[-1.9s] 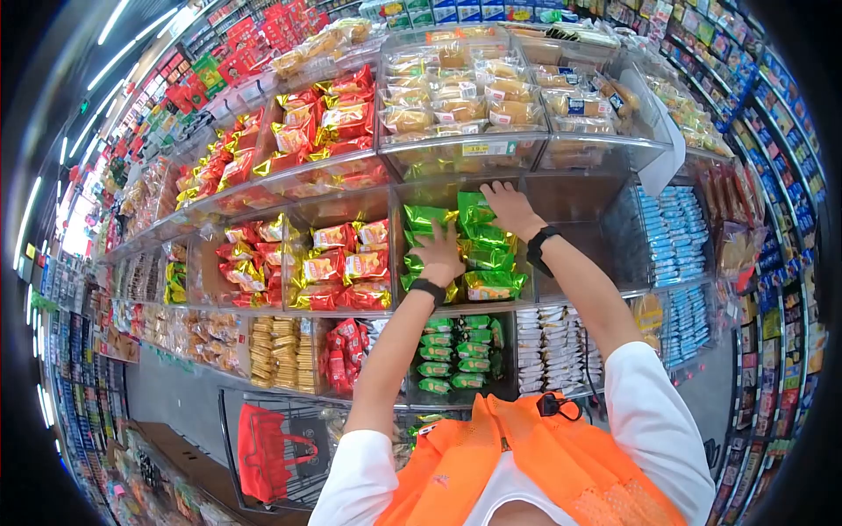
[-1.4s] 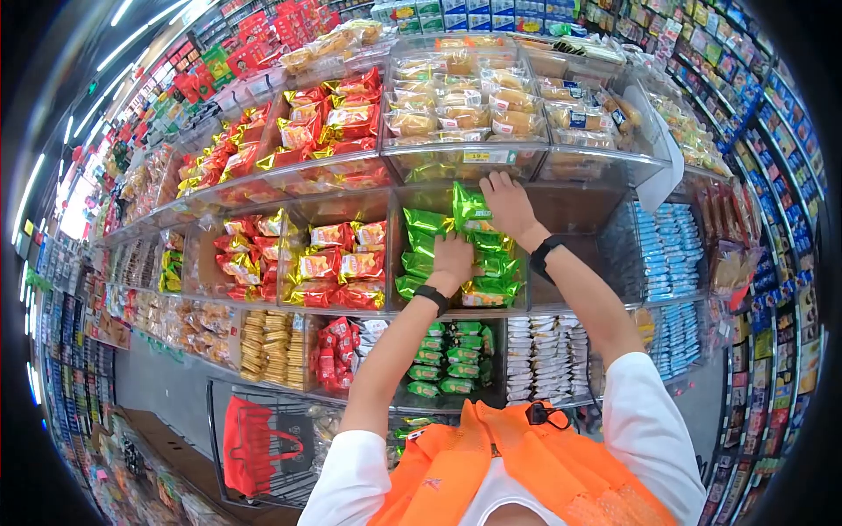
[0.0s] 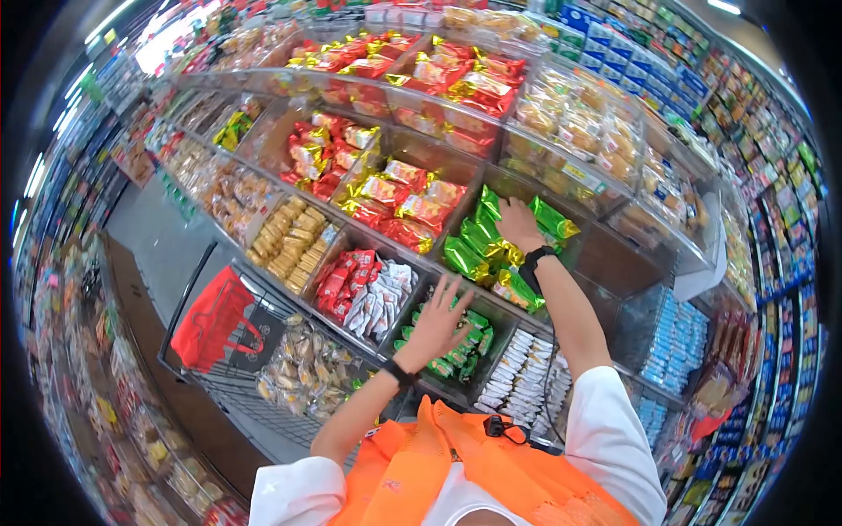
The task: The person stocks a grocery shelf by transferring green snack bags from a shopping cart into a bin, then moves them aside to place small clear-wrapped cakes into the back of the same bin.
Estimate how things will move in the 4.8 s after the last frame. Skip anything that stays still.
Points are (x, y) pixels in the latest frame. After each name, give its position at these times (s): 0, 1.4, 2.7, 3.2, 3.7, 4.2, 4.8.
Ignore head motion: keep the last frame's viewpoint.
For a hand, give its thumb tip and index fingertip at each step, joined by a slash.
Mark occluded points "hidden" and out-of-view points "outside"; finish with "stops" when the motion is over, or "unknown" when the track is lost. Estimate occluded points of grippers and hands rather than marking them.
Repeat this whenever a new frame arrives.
green snack bag: (553, 220) (553, 220) (553, 220) (553, 220) (553, 220) (527, 200) (497, 189)
left hand: (469, 326)/(468, 291) (462, 275)/(498, 242) (495, 263)/(481, 231) (498, 256)/(470, 228) (495, 248)/(473, 225) (498, 256)/(488, 237) (489, 246)/(485, 246)
right hand: (501, 224)/(505, 203) (495, 240)/(492, 207) (500, 216)/(494, 196) (496, 224)/(497, 206) (506, 213)/(505, 196) (537, 221)/(545, 193) (503, 204)/(512, 197)

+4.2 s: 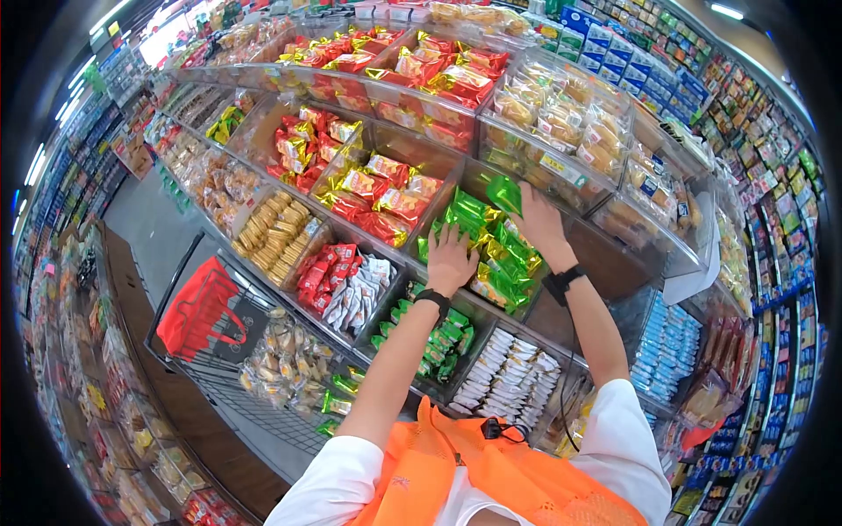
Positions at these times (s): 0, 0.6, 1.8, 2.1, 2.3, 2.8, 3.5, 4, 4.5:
green snack bag: (504, 193) (476, 184) (483, 189) stops
pair of green snack bags: (334, 414) (334, 414) (324, 417) (329, 413) (328, 414) (329, 417) (330, 416) (328, 416) (315, 403)
green snack bag: (346, 385) (346, 385) (346, 385) (346, 385) (346, 385) (344, 388) (344, 394) (346, 398) (323, 385)
green snack bag: (358, 375) (358, 375) (358, 375) (358, 375) (354, 377) (346, 381) (351, 380) (352, 385) (330, 398)
left hand: (474, 251)/(464, 232) (462, 240)/(459, 240) (321, 407)/(315, 404) (341, 410)/(321, 417) (339, 418)/(320, 424) (345, 410)/(328, 415) (346, 410)/(340, 418) (343, 408)/(335, 418) (326, 403)/(325, 408)
right hand: (515, 216)/(524, 187) (481, 198)/(490, 191) (486, 272)/(489, 249) (332, 385)/(322, 375) (340, 389)/(340, 374) (344, 392)/(347, 373) (345, 400)/(350, 384) (345, 405)/(351, 388) (320, 395)/(325, 378)

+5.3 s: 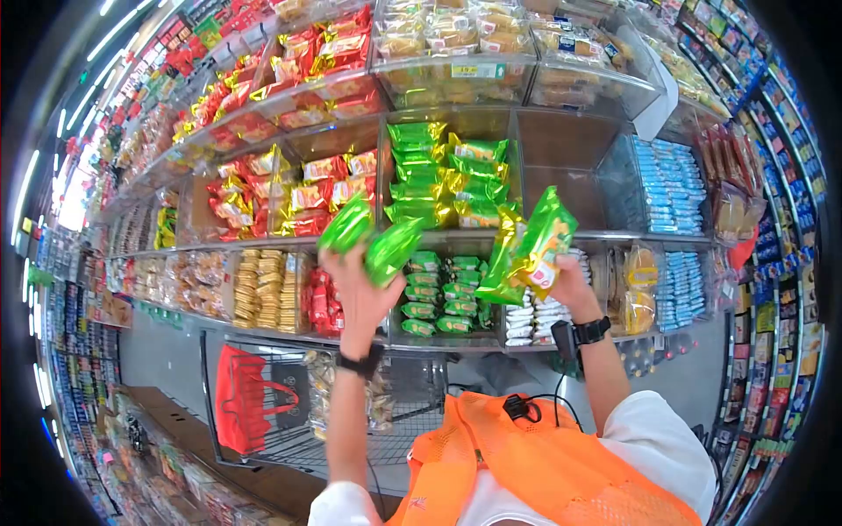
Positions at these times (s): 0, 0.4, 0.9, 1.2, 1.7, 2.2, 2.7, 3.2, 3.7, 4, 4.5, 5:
pair of green snack bags: (371, 239) (431, 164) (426, 159) (421, 163) stops
green snack bag: (543, 241) (580, 216) (539, 210) (476, 169) (403, 221) (408, 206) (417, 211) stops
green snack bag: (504, 263) (543, 223) (510, 210) (503, 167) (419, 239) (482, 160) (486, 174) (480, 172) stops
left hand: (393, 272)/(360, 241) (418, 185)/(432, 156) (415, 179)/(424, 145) (417, 190)/(420, 144) (405, 224)/(384, 187) (393, 210)/(372, 185) (400, 219)/(377, 206) (408, 226)/(389, 228) (426, 290)/(396, 275) (435, 410)/(428, 409) (455, 444)/(446, 434) (461, 457)/(452, 444)
right hand: (557, 259)/(526, 244) (595, 224)/(567, 209) (552, 213)/(531, 197) (486, 178)/(473, 137) (406, 235)/(398, 191) (493, 173)/(506, 152) (502, 176)/(509, 157) (489, 127)/(491, 122) (497, 156)/(488, 129) (523, 205)/(509, 186) (485, 388)/(479, 382) (584, 405)/(585, 399)

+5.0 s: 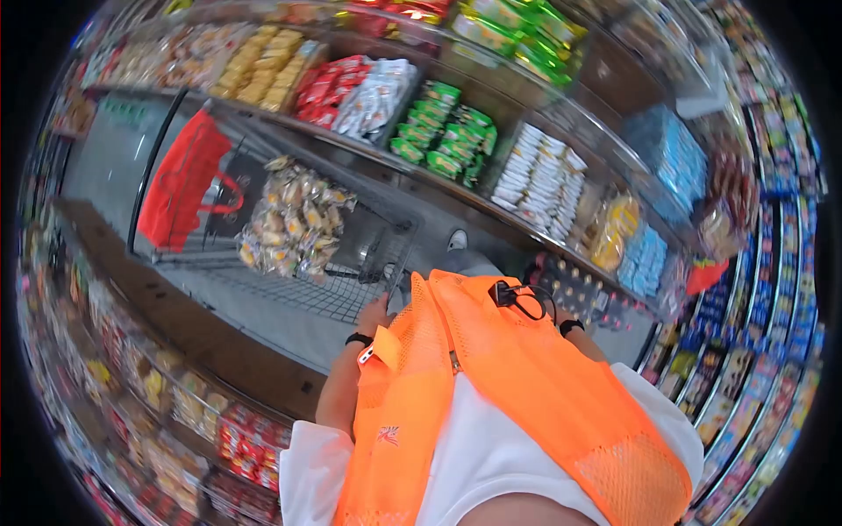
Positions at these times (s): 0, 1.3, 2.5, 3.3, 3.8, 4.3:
wire shopping cart with red bag: (276, 217) (326, 220) (338, 255) stops
bunch of clear-wrapped cakes: hidden hidden (332, 272) (360, 285) (538, 179) (645, 106)
small clear-wrapped cake: hidden hidden (353, 223) (367, 234) (567, 149) (693, 159)
small clear-wrapped cake: hidden hidden (360, 226) (368, 220) (586, 147) (699, 175)
left hand: (390, 316)/(385, 297) (457, 256)/(444, 253) (346, 266)/(318, 277) (355, 280)/(356, 272) (554, 188)/(536, 168) (650, 115)/(644, 97)
right hand: (531, 310)/(531, 307) (587, 244)/(579, 237) (364, 230)/(342, 227) (379, 224)/(373, 210) (585, 169)/(591, 140) (688, 175)/(708, 181)

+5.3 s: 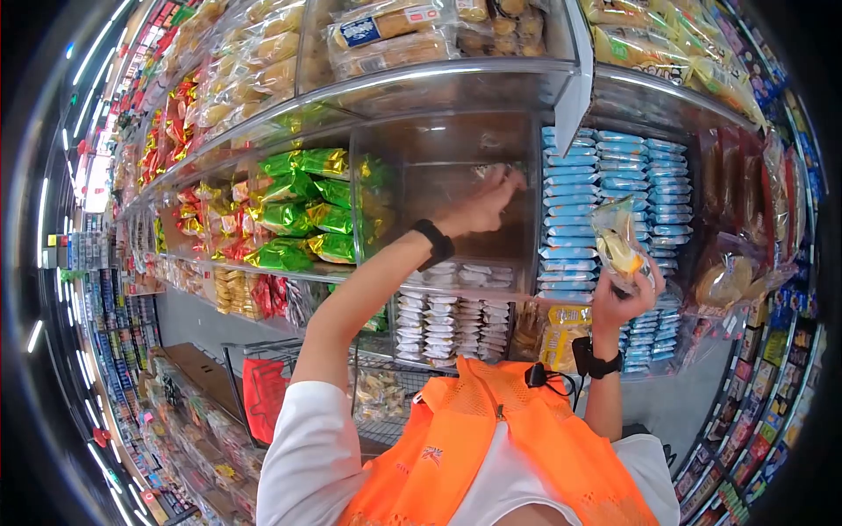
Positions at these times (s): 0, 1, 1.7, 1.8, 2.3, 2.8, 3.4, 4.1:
small clear-wrapped cake: (614, 234) (613, 232) (518, 241) (491, 213) (493, 215) (494, 230) stops
small clear-wrapped cake: (624, 259) (625, 259) (574, 298) (608, 275) (609, 265) (607, 262) (606, 257) (604, 255)
left hand: (499, 215)/(521, 185) (498, 207)/(508, 203) (510, 288)/(526, 243) (482, 251)/(481, 209) (491, 238)/(487, 212) (493, 227)/(513, 182) (501, 176)/(503, 163) (501, 214)/(503, 197)
right hand: (609, 259)/(638, 269) (610, 263)/(638, 268) (579, 306)/(614, 310) (601, 287)/(633, 290) (598, 275)/(629, 279) (599, 272)/(627, 277) (600, 269)/(626, 272) (599, 267)/(625, 267)

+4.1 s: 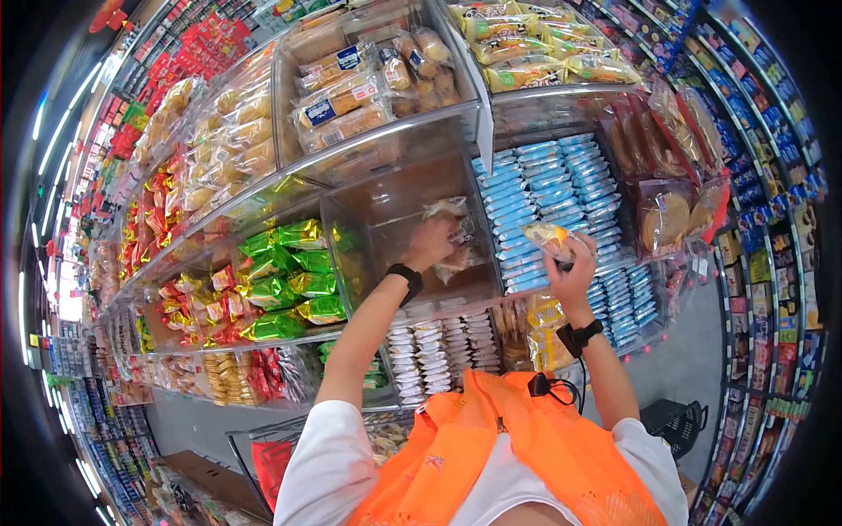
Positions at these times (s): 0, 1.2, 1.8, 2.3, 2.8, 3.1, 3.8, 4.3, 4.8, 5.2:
small clear-wrapped cake: (549, 238) (549, 240) (545, 237) (459, 264) (443, 251) (445, 249) (450, 245) (443, 249) (441, 241) (445, 240)
left hand: (458, 243)/(456, 229) (451, 245)/(448, 227) (443, 231)/(428, 229) (442, 229)/(423, 214) (434, 226)/(420, 212) (444, 224)/(435, 215) (438, 227)/(431, 221) (441, 236)/(439, 244) (436, 253)/(431, 251) (442, 244)/(439, 256)
right hand: (549, 250)/(567, 239) (549, 249)/(567, 238) (546, 249)/(562, 236) (481, 275)/(479, 258) (452, 272)/(444, 258) (450, 268)/(442, 254) (460, 269)/(449, 232) (455, 252)/(448, 228) (450, 242)/(445, 225) (458, 248)/(460, 229)

